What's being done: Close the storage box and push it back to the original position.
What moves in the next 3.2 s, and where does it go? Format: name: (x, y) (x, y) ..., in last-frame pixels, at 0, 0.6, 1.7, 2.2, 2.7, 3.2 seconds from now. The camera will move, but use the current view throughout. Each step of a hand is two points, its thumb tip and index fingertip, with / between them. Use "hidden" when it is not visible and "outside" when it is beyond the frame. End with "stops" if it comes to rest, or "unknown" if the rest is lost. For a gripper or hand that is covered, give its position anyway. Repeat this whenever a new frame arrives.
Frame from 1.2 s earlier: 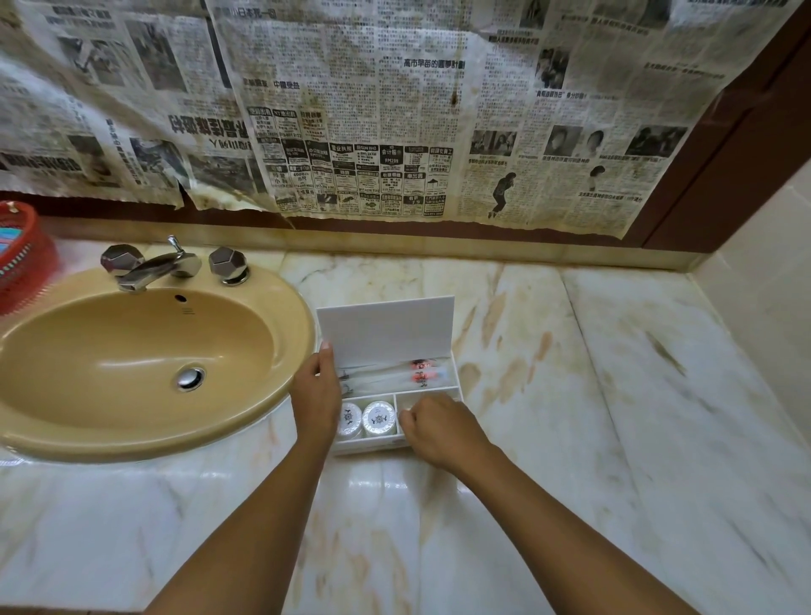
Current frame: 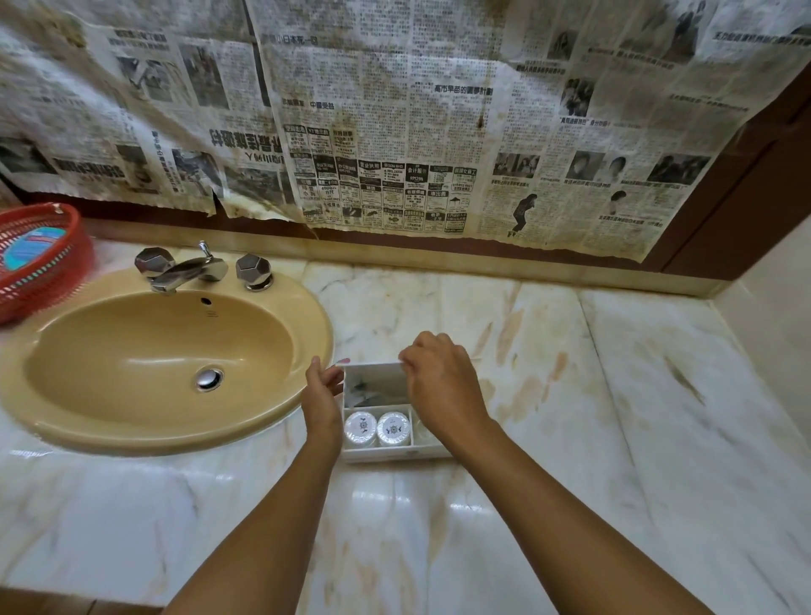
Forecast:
white storage box with hinged lid: (397, 412) (408, 413) (407, 412) (415, 369) (425, 299) (427, 293)
left hand: (319, 359)/(354, 364) (319, 359)/(354, 370) (352, 376)/(353, 386) (366, 334)/(366, 342) (385, 269)/(385, 276) (379, 264)/(383, 270)
right hand: (420, 372)/(407, 372) (421, 431)/(406, 426) (452, 399)/(475, 386) (459, 358)/(475, 351) (465, 290)/(481, 289) (477, 290)/(491, 294)

